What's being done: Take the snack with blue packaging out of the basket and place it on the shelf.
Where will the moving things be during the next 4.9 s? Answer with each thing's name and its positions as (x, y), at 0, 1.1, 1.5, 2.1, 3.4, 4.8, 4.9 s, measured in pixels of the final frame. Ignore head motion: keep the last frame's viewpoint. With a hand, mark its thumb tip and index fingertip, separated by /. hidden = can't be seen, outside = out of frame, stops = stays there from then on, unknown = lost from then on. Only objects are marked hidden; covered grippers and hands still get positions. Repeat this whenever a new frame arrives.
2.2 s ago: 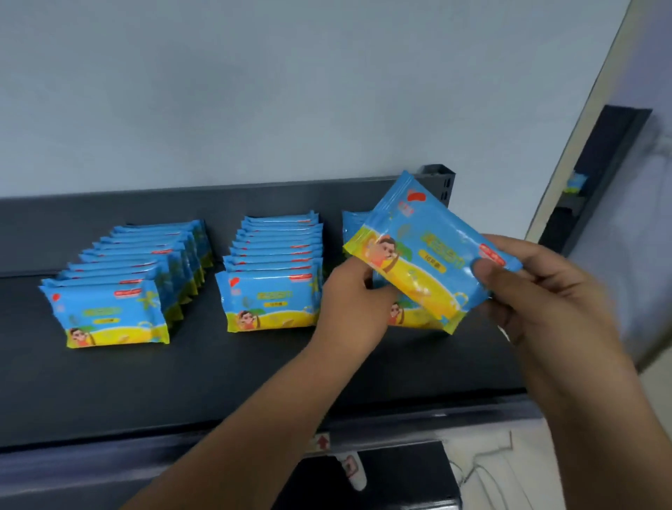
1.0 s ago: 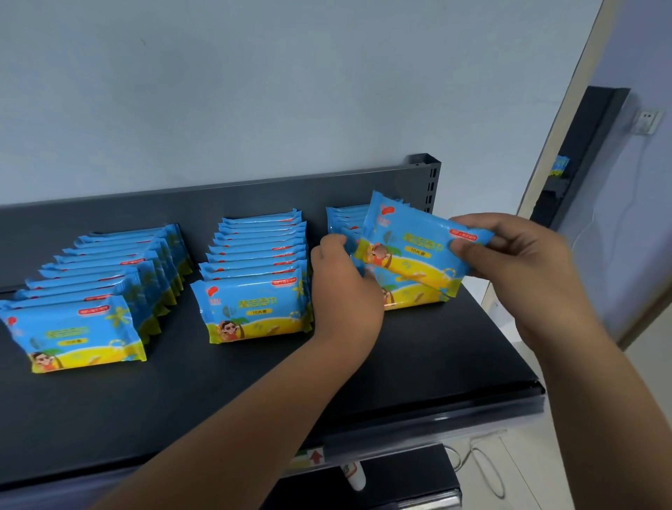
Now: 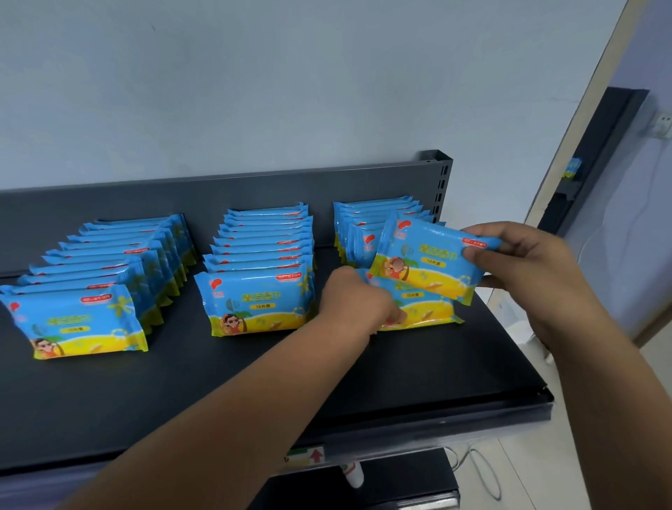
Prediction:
blue and yellow snack pack: (418, 309) (401, 238) (403, 237) (401, 238) (364, 251) stops
blue and yellow snack pack: (433, 260) (408, 267) (410, 266) (407, 265) (374, 284) stops
left hand: (408, 314)/(371, 289) (382, 269)/(366, 244) (379, 280)/(369, 247) (378, 289)/(357, 254) (59, 333)/(9, 296) outside outside
right hand: (470, 250)/(465, 234) (432, 277)/(445, 252) (432, 276)/(444, 253) (422, 279)/(439, 248) (89, 309)/(96, 255) outside outside

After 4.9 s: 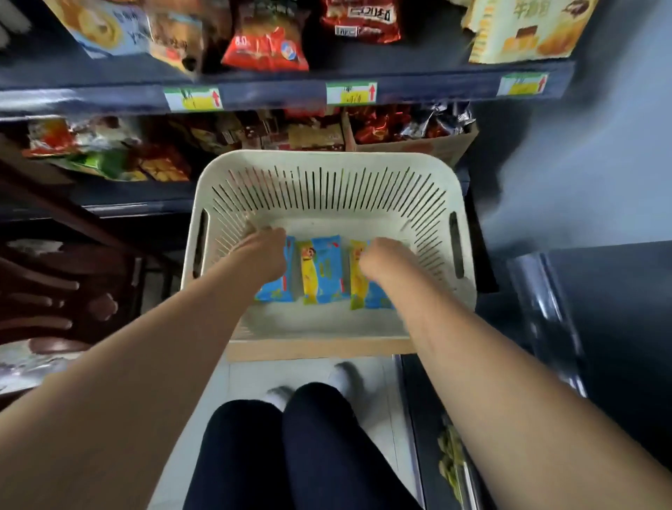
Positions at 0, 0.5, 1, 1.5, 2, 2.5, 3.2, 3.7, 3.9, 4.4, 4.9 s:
blue and yellow snack pack: (276, 282) (272, 268) (276, 170) hidden hidden hidden hidden hidden hidden hidden hidden
blue and yellow snack pack: (368, 282) (364, 269) (410, 178) hidden hidden hidden hidden hidden hidden hidden hidden
left hand: (275, 262)/(277, 247) (269, 245)/(274, 235) (242, 175)/(246, 134) (302, 361)/(282, 235) unknown
right hand: (370, 266)/(373, 263) (364, 264)/(394, 246) (403, 229)/(409, 178) unknown

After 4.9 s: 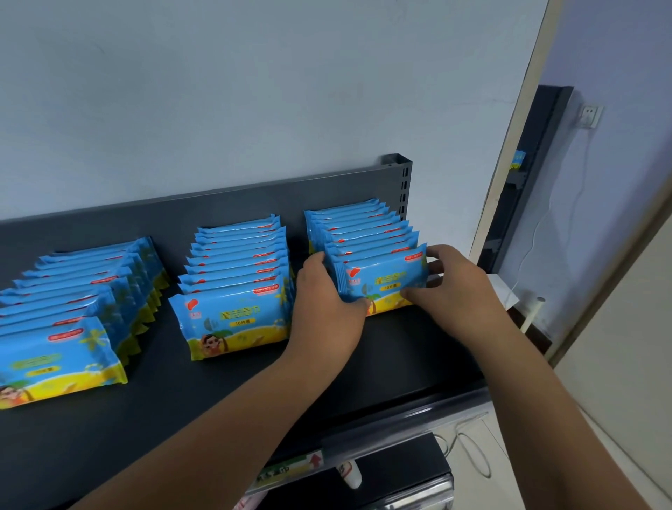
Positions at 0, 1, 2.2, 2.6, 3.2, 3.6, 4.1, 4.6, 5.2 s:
blue and yellow snack pack: (385, 282) (409, 272) stops
left hand: (366, 302)/(329, 252) (253, 281)/(218, 248) unknown
right hand: (404, 289)/(421, 249) (324, 262)/(335, 227) unknown

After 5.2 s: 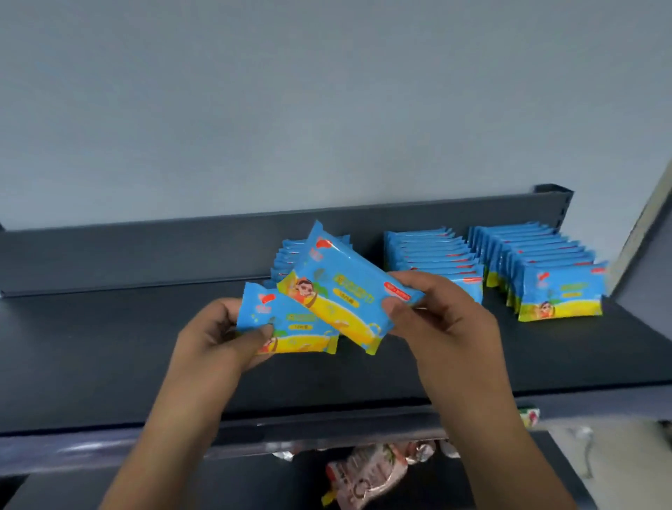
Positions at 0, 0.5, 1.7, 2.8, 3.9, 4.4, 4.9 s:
blue and yellow snack pack: (286, 324) (318, 317) (316, 317) (299, 366) stops
blue and yellow snack pack: (346, 288) (419, 297) (443, 306) hidden hidden hidden hidden
left hand: (267, 334)/(268, 321) (290, 323)/(281, 319) (311, 331)/(266, 283) (23, 432)/outside outside outside outside
right hand: (389, 302)/(392, 282) (452, 294)/(450, 279) (452, 322)/(476, 275) (102, 380)/(106, 347) outside outside outside

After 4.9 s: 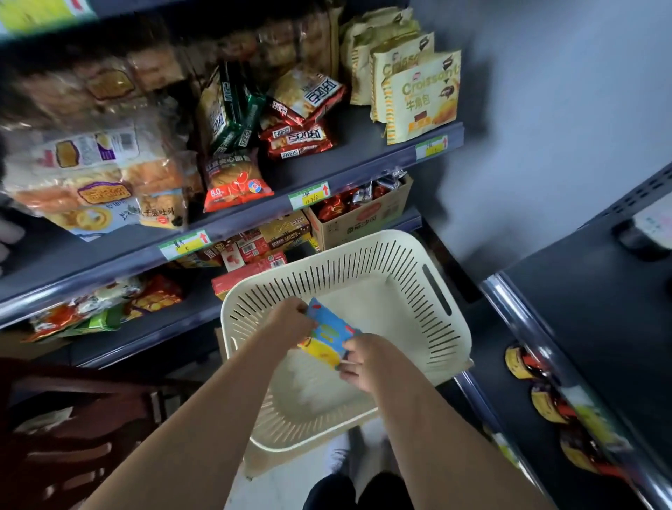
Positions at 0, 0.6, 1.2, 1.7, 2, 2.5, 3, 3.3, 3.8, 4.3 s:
blue and yellow snack pack: (328, 333) (659, 324) hidden hidden hidden hidden hidden hidden hidden hidden
left hand: (313, 326)/(310, 319) (539, 294)/(560, 278) unknown
right hand: (344, 352)/(338, 357) outside unknown

